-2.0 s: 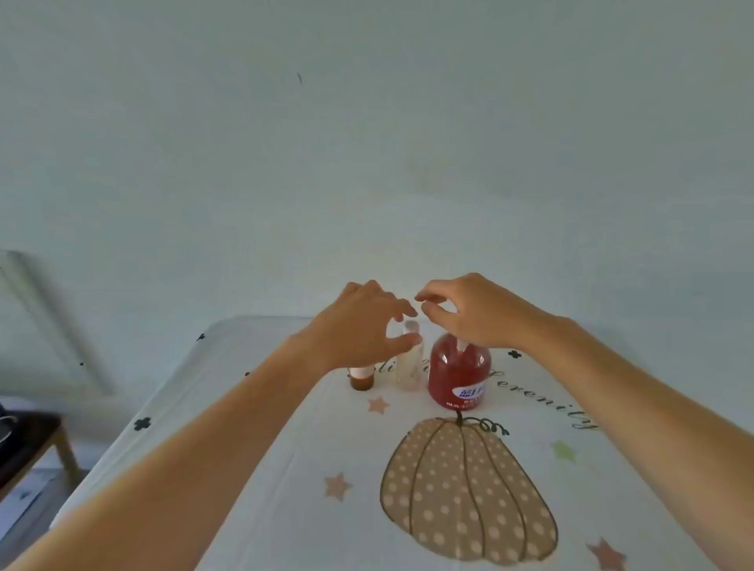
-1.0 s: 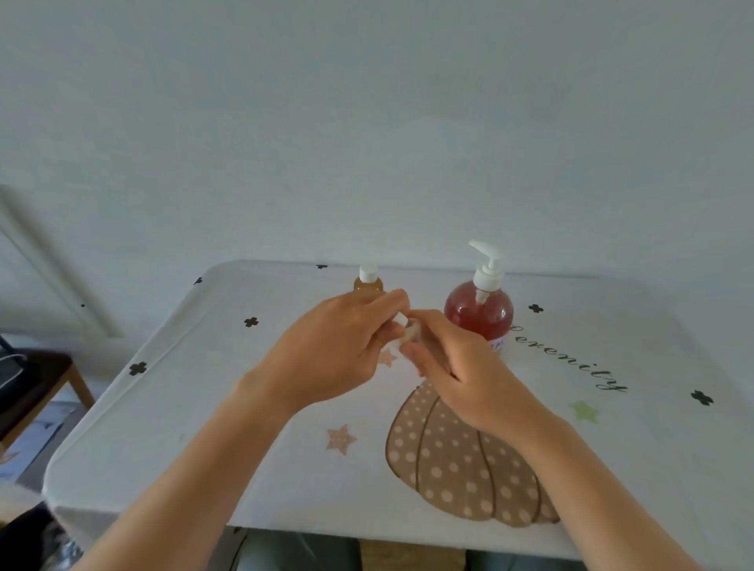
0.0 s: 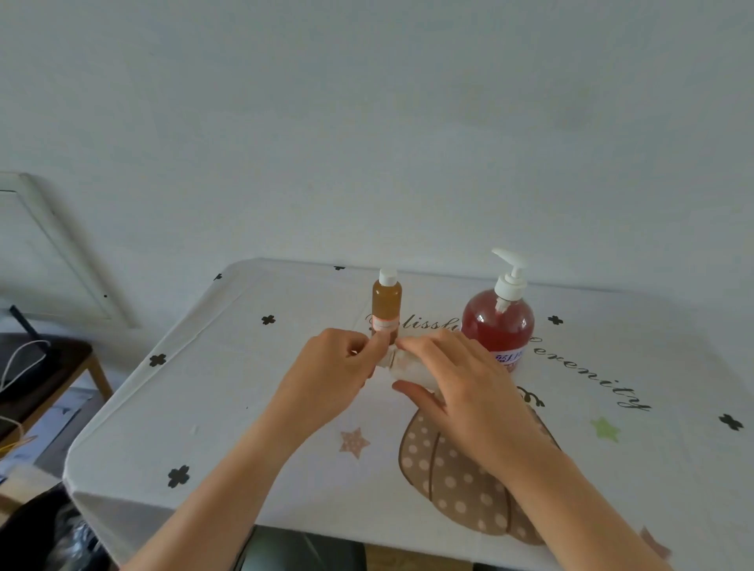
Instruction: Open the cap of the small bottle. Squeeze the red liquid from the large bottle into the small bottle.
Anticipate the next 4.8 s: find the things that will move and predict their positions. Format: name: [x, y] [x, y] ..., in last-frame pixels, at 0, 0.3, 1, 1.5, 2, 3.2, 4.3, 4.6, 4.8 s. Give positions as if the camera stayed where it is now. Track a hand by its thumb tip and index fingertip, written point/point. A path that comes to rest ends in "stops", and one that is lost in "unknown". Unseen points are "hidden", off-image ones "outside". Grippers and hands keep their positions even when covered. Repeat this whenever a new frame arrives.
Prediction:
small clear bottle: [412, 367] [433, 362] [416, 347] [476, 281] [476, 290] [480, 310] [477, 308] stops
large red pump bottle: [497, 327] [497, 327] [497, 327] [514, 317] [521, 313] [556, 334] stops
left hand: [386, 328]/[359, 380] [349, 323]/[322, 355] [437, 365]/[422, 328] [488, 291]/[478, 253] [486, 302]/[476, 257] [499, 319]/[485, 286] [497, 320]/[481, 291] stops
right hand: [397, 385]/[400, 340] [410, 369]/[419, 332] [490, 315]/[501, 288] [522, 261]/[517, 257] [524, 274]/[540, 236] [515, 289]/[505, 270] [519, 292]/[507, 271] [523, 291]/[507, 256] [522, 290]/[509, 261]

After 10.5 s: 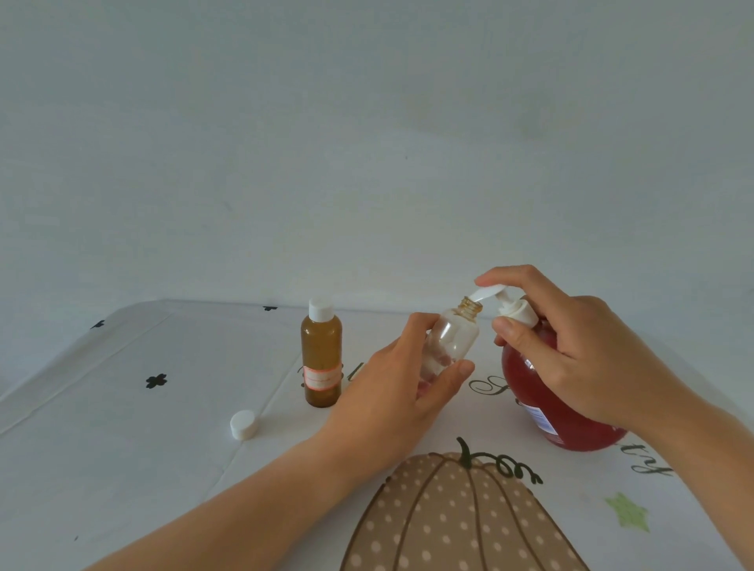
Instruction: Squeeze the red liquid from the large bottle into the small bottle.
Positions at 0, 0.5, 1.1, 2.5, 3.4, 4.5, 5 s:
large red pump bottle: [558, 384] [557, 384] [557, 385] [555, 381] [538, 359] [536, 345] [535, 344]
left hand: [470, 359]/[449, 326] [472, 360]/[448, 326] [469, 360]/[448, 330] [470, 358]/[448, 324] [471, 358]/[445, 335] [472, 359]/[452, 336] [474, 366]/[453, 344]
right hand: [496, 321]/[476, 286] [496, 323]/[475, 286] [497, 324]/[474, 285] [503, 329]/[493, 310] [468, 258]/[488, 336] [479, 275]/[498, 321] [479, 284]/[503, 317]

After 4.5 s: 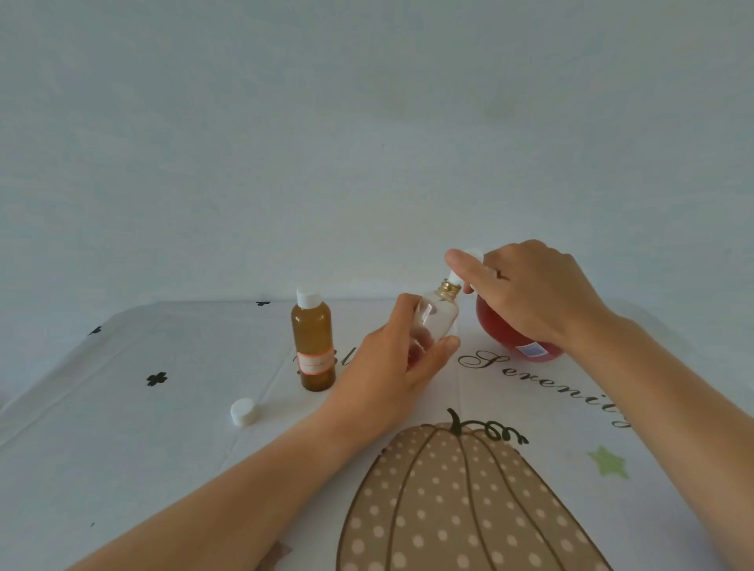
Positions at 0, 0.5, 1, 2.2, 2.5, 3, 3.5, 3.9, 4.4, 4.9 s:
right hand: [456, 252]/[481, 297] [457, 261]/[486, 293] [441, 270]/[495, 302] [454, 265]/[480, 300] stops

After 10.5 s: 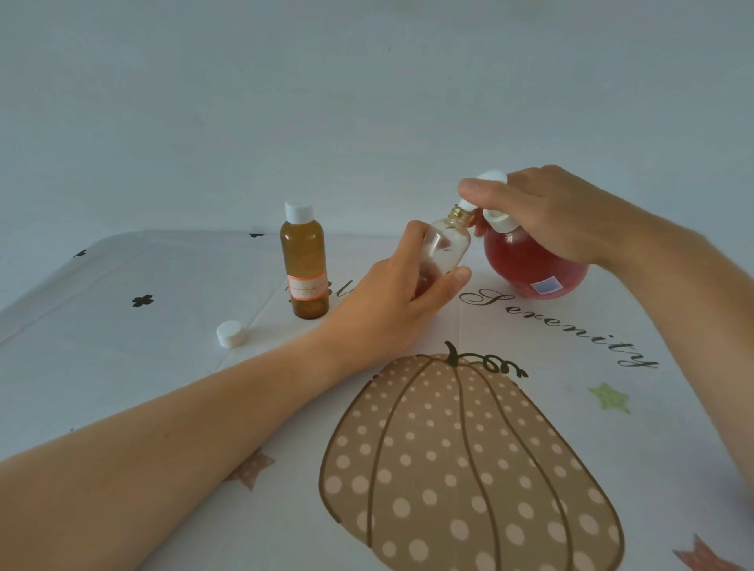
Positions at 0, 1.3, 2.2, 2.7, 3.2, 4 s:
right hand: [461, 181]/[466, 227] [475, 181]/[478, 239] [478, 185]/[482, 241] [465, 172]/[483, 243] [468, 184]/[481, 241] [464, 183]/[483, 241]

